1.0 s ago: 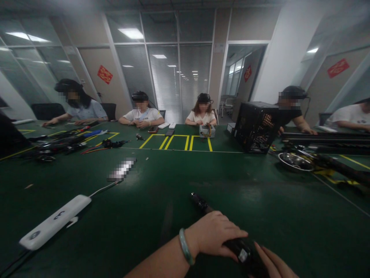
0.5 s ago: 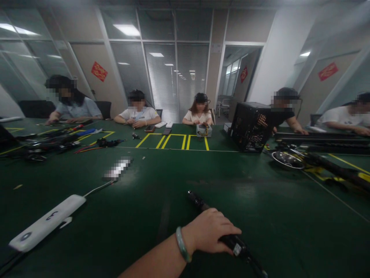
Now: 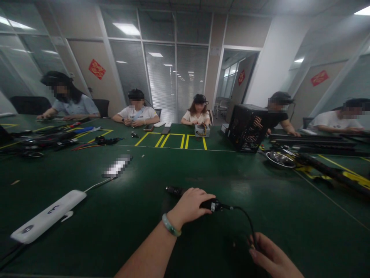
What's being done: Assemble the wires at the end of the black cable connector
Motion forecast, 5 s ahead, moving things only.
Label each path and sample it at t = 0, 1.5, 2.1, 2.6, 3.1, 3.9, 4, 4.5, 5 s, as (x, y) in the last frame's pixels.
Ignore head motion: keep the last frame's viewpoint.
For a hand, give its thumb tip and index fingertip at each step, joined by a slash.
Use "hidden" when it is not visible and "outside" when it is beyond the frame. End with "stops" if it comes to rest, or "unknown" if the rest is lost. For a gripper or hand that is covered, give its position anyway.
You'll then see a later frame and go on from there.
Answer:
black cylindrical connector with cable: (193, 198) (177, 191) stops
left hand: (213, 214)/(216, 197) (200, 195)/(203, 192) (202, 198)/(204, 195) stops
right hand: (252, 254)/(246, 250) (210, 195)/(209, 194) (209, 200)/(209, 200) stops

